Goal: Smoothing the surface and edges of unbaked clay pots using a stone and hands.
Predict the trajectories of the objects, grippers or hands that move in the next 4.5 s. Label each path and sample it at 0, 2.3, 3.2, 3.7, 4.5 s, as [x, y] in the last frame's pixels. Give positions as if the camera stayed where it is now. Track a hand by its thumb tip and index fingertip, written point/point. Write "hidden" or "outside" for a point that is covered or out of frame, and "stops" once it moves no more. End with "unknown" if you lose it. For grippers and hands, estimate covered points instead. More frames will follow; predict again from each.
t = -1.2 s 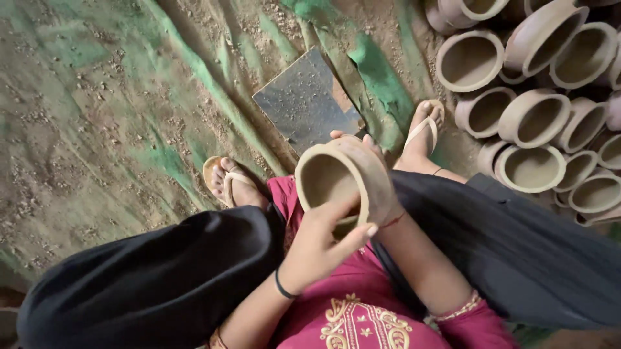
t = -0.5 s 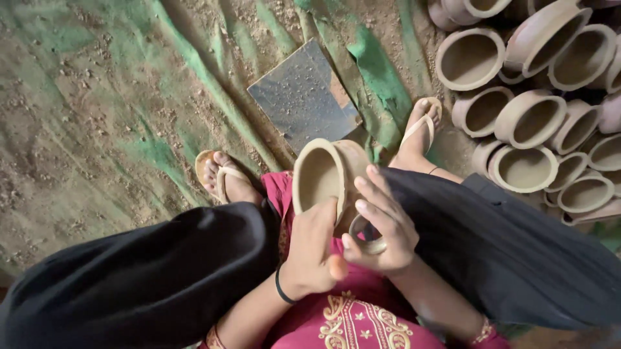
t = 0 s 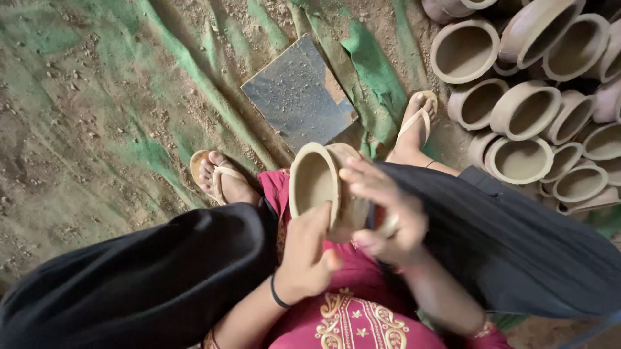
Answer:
unbaked clay pot: [330, 189] [376, 199] [356, 201] [360, 200] [363, 213]
metal ring scraper: [384, 220] [409, 161] [412, 186] [414, 204] [421, 228]
right hand: [355, 222]/[364, 180] [397, 149]/[395, 129] [377, 181]/[381, 153] [417, 201]/[406, 161] [394, 250]/[391, 200]

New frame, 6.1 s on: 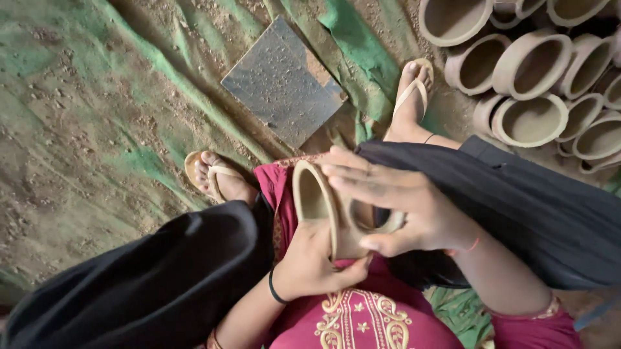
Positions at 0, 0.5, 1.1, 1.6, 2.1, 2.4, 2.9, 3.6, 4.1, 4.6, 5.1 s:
unbaked clay pot: [332, 208] [330, 199] [351, 206] [327, 198] [322, 194] [321, 193] [327, 203] [339, 200] [352, 206] [345, 201] [322, 188]
metal ring scraper: [377, 213] [398, 249] [368, 148] [357, 256] [353, 243] [360, 205] [368, 176] [349, 243] [396, 221] [418, 172] [376, 238]
left hand: [364, 263]/[354, 238] [356, 246]/[350, 209] [360, 258]/[353, 250] [289, 239]/[346, 186] [296, 196]/[338, 196] [322, 196]/[339, 208] [342, 231]/[350, 223] [328, 222]/[358, 218] [343, 240]/[354, 242] [341, 236]/[335, 242] [298, 255]/[345, 208]
right hand: [361, 246]/[336, 180] [380, 261]/[366, 179] [383, 136]/[347, 135] [331, 269]/[358, 229] [334, 237]/[351, 195] [333, 214]/[362, 171] [346, 184]/[357, 154] [321, 253]/[341, 208] [359, 217]/[362, 183] [462, 186]/[398, 146] [352, 241]/[360, 204]

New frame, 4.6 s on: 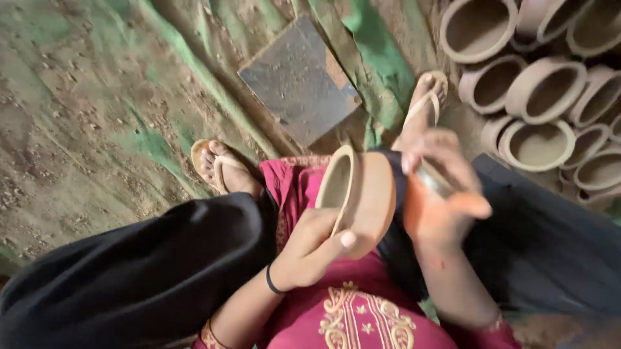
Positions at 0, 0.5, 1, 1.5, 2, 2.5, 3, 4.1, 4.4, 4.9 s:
unbaked clay pot: [357, 202] [339, 187] [332, 184] [350, 196] [345, 184] [367, 203] [321, 183] [338, 202] [336, 198] [338, 194]
metal ring scraper: [436, 179] [388, 241] [371, 213] [384, 149] [392, 136] [402, 121] [358, 223] [399, 221] [375, 223] [375, 223]
left hand: [352, 236]/[342, 242] [313, 252]/[357, 209] [344, 274]/[355, 211] [316, 247]/[351, 232] [293, 211]/[357, 211] [366, 256]/[358, 250] [295, 191]/[340, 169] [365, 265]/[351, 244] [370, 262]/[356, 239] [374, 256]/[358, 232]
right hand: [482, 197]/[416, 151] [362, 242]/[375, 206] [347, 212]/[359, 188] [361, 162]/[358, 152] [341, 235]/[347, 217] [394, 129]/[396, 107] [327, 238]/[353, 209] [386, 246]/[376, 194] [359, 238]/[361, 202] [354, 243]/[369, 195]

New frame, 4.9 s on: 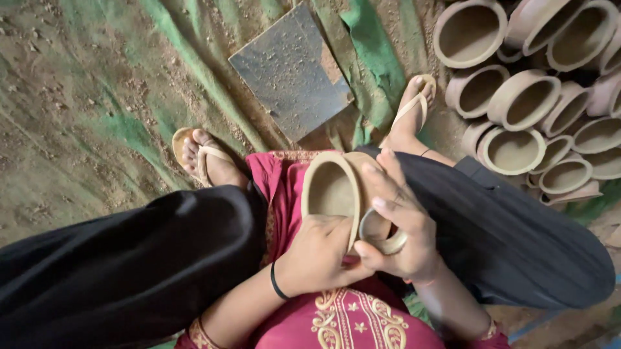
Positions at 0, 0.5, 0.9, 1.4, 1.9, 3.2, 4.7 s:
unbaked clay pot: [342, 199] [341, 199] [340, 200] [360, 219] [343, 192] [343, 194] [329, 187]
metal ring scraper: [382, 230] [380, 227] [374, 223] [367, 165] [358, 252] [368, 150] [335, 129]
left hand: [373, 262]/[359, 237] [370, 257]/[359, 230] [369, 254]/[365, 218] [371, 268]/[358, 264] [321, 242]/[363, 210] [322, 235]/[353, 218] [338, 204]/[336, 201]
right hand: [359, 249]/[378, 201] [357, 244]/[376, 199] [349, 242]/[367, 196] [394, 149]/[364, 149] [333, 258]/[367, 215] [350, 158]/[351, 138] [324, 118]/[327, 109]

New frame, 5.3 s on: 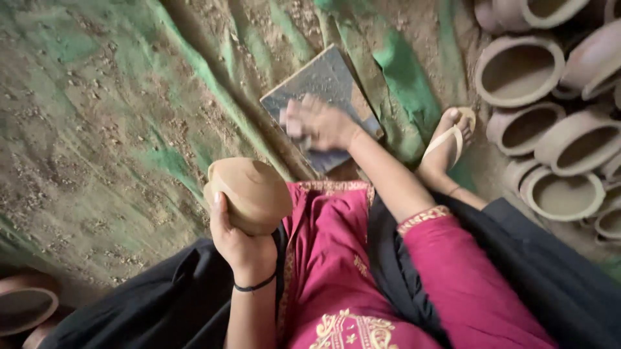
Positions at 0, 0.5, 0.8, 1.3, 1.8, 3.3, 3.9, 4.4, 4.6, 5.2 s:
unbaked clay pot: [249, 195] [266, 174] [287, 145] [326, 126] [318, 133] [330, 119] [317, 127] [320, 133] [326, 119] [321, 131]
metal ring scraper: [359, 144] [357, 120] [356, 107] [356, 111] hidden hidden [354, 131] [352, 127] [351, 125] [349, 120]
left hand: [215, 197]/[225, 172] [241, 171]/[244, 157] [315, 147]/[305, 156] [351, 136]/[341, 108] [338, 159]/[343, 148] [346, 142]/[351, 110] [352, 140]/[337, 109] [344, 150]/[342, 124] [338, 150]/[338, 143] [342, 152]/[344, 120]
right hand: [310, 134]/[294, 119] [283, 162]/[266, 141] [348, 116]/[362, 87] [364, 114]/[352, 91] [295, 137]/[294, 137] [358, 110]/[354, 86] [365, 128]/[360, 108] [300, 118]/[290, 112] [289, 166]/[286, 159] [344, 129]/[341, 103]

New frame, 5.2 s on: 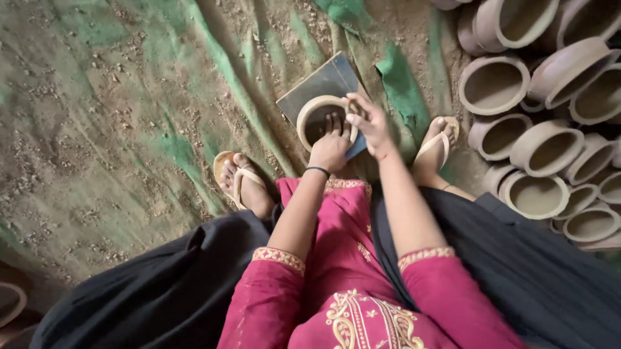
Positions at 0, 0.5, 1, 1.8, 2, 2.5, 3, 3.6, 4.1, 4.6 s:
unbaked clay pot: [326, 124] [330, 121] [321, 121] [322, 124] [321, 122] [322, 126] [321, 111] [398, 210] [419, 261] [416, 257]
metal ring scraper: [354, 111] [378, 134] hidden hidden hidden [346, 105] [373, 148] [444, 181] [455, 256] [449, 249]
left hand: [343, 147]/[346, 118] [335, 148]/[335, 127] [337, 145]/[341, 128] [349, 144]/[342, 111] [321, 115]/[318, 99] [301, 122]/[297, 102] [326, 127]/[296, 114] [380, 173]/[371, 193] [422, 271]/[394, 250] [391, 267]/[399, 247]
right hand: [350, 118]/[348, 97] [381, 138]/[381, 123] [322, 108]/[319, 87] [355, 148]/[363, 132] [350, 110]/[356, 95] [338, 117]/[335, 96] [377, 145]/[370, 143] [438, 205]/[429, 155] [437, 283]/[431, 236] [437, 275]/[428, 227]

